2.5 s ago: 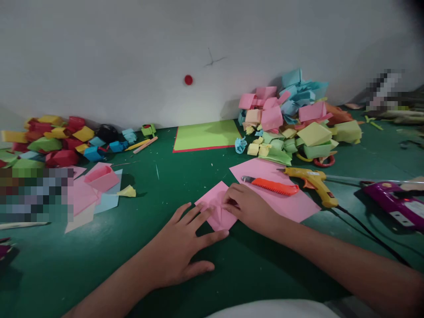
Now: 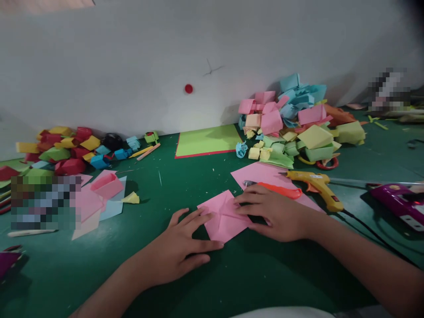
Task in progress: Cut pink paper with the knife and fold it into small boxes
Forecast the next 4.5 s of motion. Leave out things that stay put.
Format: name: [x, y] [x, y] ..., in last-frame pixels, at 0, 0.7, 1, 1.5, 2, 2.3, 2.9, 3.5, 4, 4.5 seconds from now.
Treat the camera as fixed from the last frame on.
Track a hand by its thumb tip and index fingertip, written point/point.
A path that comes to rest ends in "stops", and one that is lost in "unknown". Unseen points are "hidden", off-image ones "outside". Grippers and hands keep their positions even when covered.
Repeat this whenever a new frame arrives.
left hand: [205, 256]/[224, 246] [203, 255]/[220, 250] [204, 256]/[218, 251] [203, 256]/[217, 253] [202, 253]/[218, 250] [206, 255]/[220, 243] [215, 248]/[222, 241] [209, 235]/[218, 222] [202, 223]/[211, 215] [203, 222]/[209, 220]
right hand: [250, 225]/[235, 214] [245, 233]/[229, 222] [246, 234]/[231, 222] [246, 235]/[231, 223] [245, 234]/[230, 224] [246, 234]/[231, 223] [243, 236]/[235, 232] [236, 215]/[237, 222] [235, 212]/[232, 216] [234, 212]/[226, 209]

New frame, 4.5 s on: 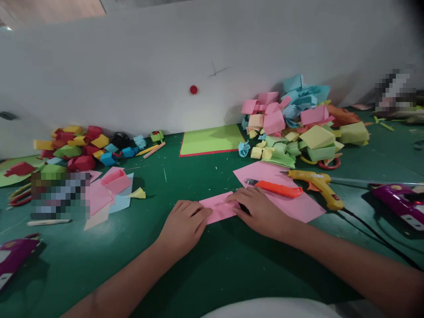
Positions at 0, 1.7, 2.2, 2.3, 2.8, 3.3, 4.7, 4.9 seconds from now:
left hand: [206, 216]/[211, 214] [213, 246]/[228, 234] unknown
right hand: [235, 207]/[227, 205] [238, 214]/[232, 212] [238, 213]/[233, 213] [239, 212]/[233, 213] [238, 214]/[234, 214] [237, 215]/[231, 214] [244, 216]/[227, 216] [244, 216]/[227, 215]

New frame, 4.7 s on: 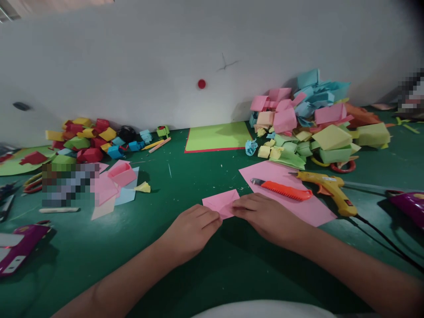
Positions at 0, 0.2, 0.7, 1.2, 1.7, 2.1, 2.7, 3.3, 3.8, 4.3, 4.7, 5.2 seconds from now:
left hand: [217, 225]/[223, 223] [217, 226]/[222, 223] [214, 225]/[220, 226] [206, 228]/[209, 233] [205, 227]/[213, 232] [206, 227]/[213, 231] [212, 222]/[217, 217] [211, 223]/[221, 215] [211, 223]/[217, 219] [211, 224]/[214, 219] [209, 220]/[217, 220] [213, 227]/[222, 223]
right hand: [249, 216]/[231, 214] [249, 215]/[232, 214] [247, 215]/[233, 215] [246, 215]/[233, 214] [237, 238]/[223, 218] [236, 226]/[227, 220] [248, 217]/[234, 215] [244, 212]/[234, 211] [247, 211]/[233, 207] stops

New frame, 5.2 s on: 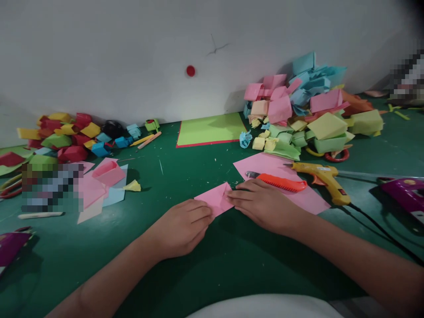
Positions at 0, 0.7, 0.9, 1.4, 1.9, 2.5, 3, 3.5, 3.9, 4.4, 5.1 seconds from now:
folded pink paper square: [215, 201] [216, 200] [216, 200] [216, 202] [219, 205] [219, 206] [217, 209] [218, 215] [217, 216] [221, 216] [220, 215]
left hand: [207, 225]/[216, 221] [207, 225]/[216, 222] [207, 226]/[215, 224] [196, 228]/[214, 226] [202, 228]/[213, 228] [210, 211]/[208, 213] [206, 208]/[214, 202] [206, 211]/[212, 213] [212, 226]/[211, 222] [214, 226]/[222, 219] [208, 231]/[222, 219]
right hand: [238, 207]/[226, 201] [238, 216]/[228, 214] [246, 205]/[238, 209] [248, 205]/[236, 208] [246, 210]/[241, 219] [232, 204]/[220, 189] [232, 203]/[219, 197] [236, 208]/[222, 209] [240, 217]/[222, 216] [235, 229]/[223, 218] [233, 229]/[222, 213]

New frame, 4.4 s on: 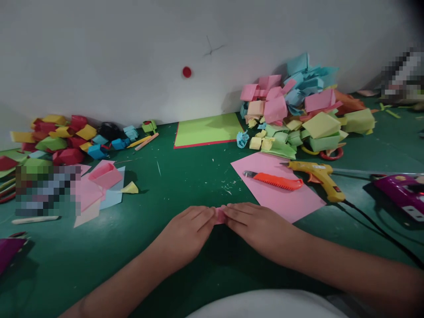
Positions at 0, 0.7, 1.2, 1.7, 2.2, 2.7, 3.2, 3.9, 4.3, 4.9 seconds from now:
folded pink paper square: [219, 216] [219, 214] [217, 213] [219, 213] [218, 213] [217, 211] [225, 216] [222, 206] [223, 207] [226, 212]
left hand: [213, 226]/[220, 219] [207, 231]/[220, 219] [198, 236]/[211, 218] [204, 237]/[221, 216] [201, 227]/[216, 217] [203, 215]/[210, 213] [204, 213]/[214, 205] [200, 210]/[203, 195] [197, 210]/[198, 210] [196, 213]/[213, 220]
right hand: [234, 228]/[221, 218] [231, 229]/[220, 213] [239, 220]/[230, 212] [236, 224]/[228, 216] [242, 233]/[227, 213] [243, 231]/[227, 211] [245, 205]/[226, 201] [241, 209]/[235, 211] [241, 209]/[239, 212] [242, 206]/[238, 206]

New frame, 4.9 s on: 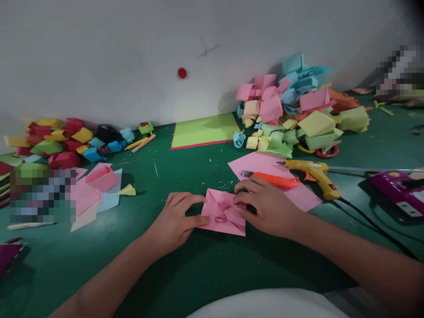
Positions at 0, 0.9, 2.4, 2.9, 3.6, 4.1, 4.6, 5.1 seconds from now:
folded pink paper square: [223, 213] [223, 215] [221, 211] [218, 204] [217, 202] [218, 205] [215, 201] [215, 200]
left hand: [193, 214]/[210, 221] [199, 220]/[212, 224] [213, 231]/[220, 225] [210, 222]/[218, 219] [206, 218]/[214, 215] [206, 224]/[216, 220] [205, 216]/[213, 216] [202, 209]/[209, 200]
right hand: [239, 207]/[235, 206] [239, 218]/[230, 215] [237, 229]/[225, 213] [237, 217]/[232, 217] [238, 207]/[232, 206] [240, 208]/[235, 212] [236, 211]/[232, 214] [233, 202]/[221, 198]

